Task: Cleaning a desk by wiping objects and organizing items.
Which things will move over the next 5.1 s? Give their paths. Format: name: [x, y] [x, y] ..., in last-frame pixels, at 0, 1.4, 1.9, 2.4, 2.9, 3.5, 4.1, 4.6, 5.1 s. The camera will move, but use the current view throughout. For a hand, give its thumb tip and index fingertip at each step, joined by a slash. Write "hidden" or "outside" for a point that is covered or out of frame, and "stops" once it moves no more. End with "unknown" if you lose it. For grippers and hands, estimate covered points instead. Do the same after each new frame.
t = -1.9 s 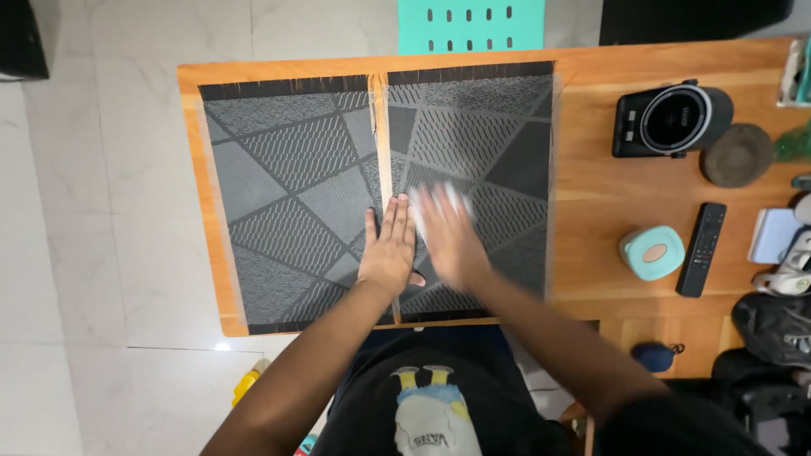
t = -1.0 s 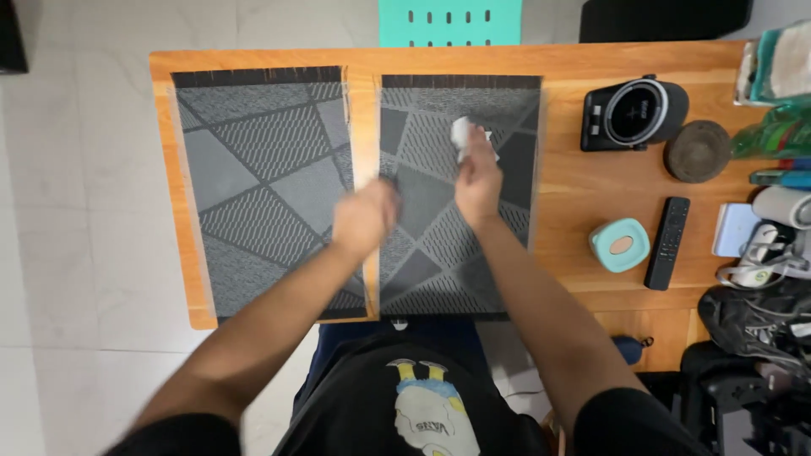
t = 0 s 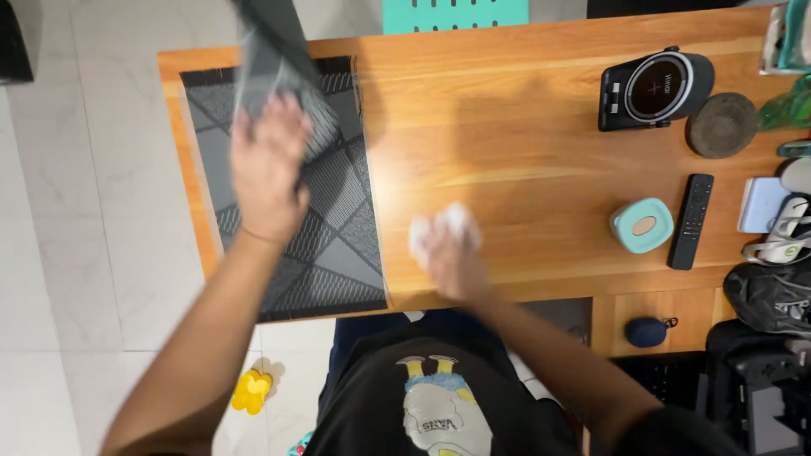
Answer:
gray patterned placemat: [281, 76] [254, 111] [258, 117] [251, 114] [263, 104] [477, 141] [518, 177] [506, 137] [517, 169]
white wipe: [444, 233] [547, 244] [431, 189] [409, 122] [573, 51] [596, 271] [485, 232] [487, 258] [487, 178]
left hand: [287, 167]/[295, 108] [330, 227]/[313, 179] [324, 230]/[312, 182] [325, 227]/[312, 177] [324, 217]/[313, 165] [434, 258]/[460, 233] [458, 274]/[464, 224] [455, 245]/[452, 180] [465, 272]/[462, 214]
right hand: [437, 263]/[428, 237] [525, 253]/[543, 223] [438, 254]/[427, 220] [424, 162]/[419, 131] [533, 82]/[561, 40] [588, 294]/[579, 297] [482, 276]/[468, 245] [503, 236]/[504, 205] [484, 205]/[467, 178]

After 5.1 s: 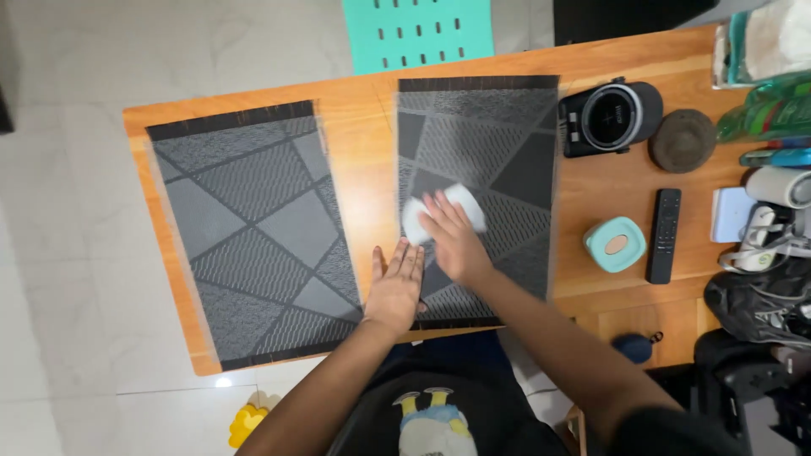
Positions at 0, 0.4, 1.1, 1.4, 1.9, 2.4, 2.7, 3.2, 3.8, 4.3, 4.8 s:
gray patterned placemat: [476, 200] [478, 203] [478, 203] [478, 203] [478, 203] [478, 203] [478, 203] [478, 203] [478, 203] [478, 203] [470, 218]
gray patterned placemat: [257, 231] [210, 244] [96, 274] [94, 266] [109, 257] [126, 271] [131, 264] [144, 242] [20, 285] [282, 239] [261, 268]
white wipe: [441, 213] [428, 212] [245, 335] [171, 125] [246, 115] [267, 182] [178, 235] [275, 125] [305, 155] [367, 364] [408, 273]
left hand: [423, 309]/[419, 248] [330, 341]/[297, 286] [141, 281]/[127, 265] [134, 281]/[132, 273] [148, 281]/[121, 265] [150, 283]/[129, 271] [141, 275]/[137, 267] [146, 276]/[140, 266] outside [158, 332]/[195, 308] [250, 374]/[237, 310]
right hand: [439, 240]/[420, 213] [439, 226]/[427, 207] [245, 383]/[216, 346] [155, 173]/[147, 138] [251, 139]/[236, 102] [281, 196]/[259, 166] [186, 267]/[153, 233] [262, 150]/[261, 111] [304, 168]/[293, 136] [371, 352]/[365, 349] [386, 292]/[415, 233]

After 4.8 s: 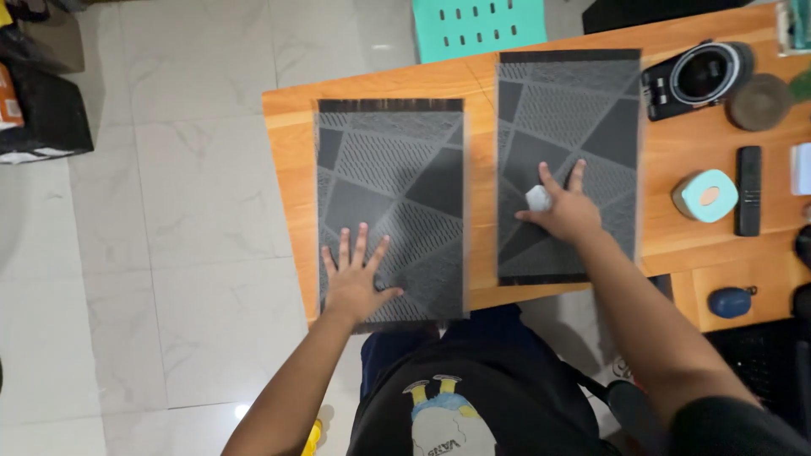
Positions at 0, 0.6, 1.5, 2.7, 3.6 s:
gray patterned placemat: [568, 167] [529, 173] [513, 172] stops
gray patterned placemat: [392, 209] [379, 198] [370, 196] stops
white wipe: [539, 199] [516, 209] [760, 107] outside outside
black device with round dial: [697, 79] [697, 79] [712, 84] outside outside
teal lidded container: [706, 195] [706, 195] [706, 195] [706, 195] [685, 198]
left hand: [404, 292]/[390, 233] [410, 282]/[384, 223] [595, 224]/[589, 176] [657, 223]/[654, 172] [744, 218]/[781, 175]
right hand: [518, 217]/[542, 163] [496, 229]/[516, 170] [757, 92]/[774, 72] outside outside

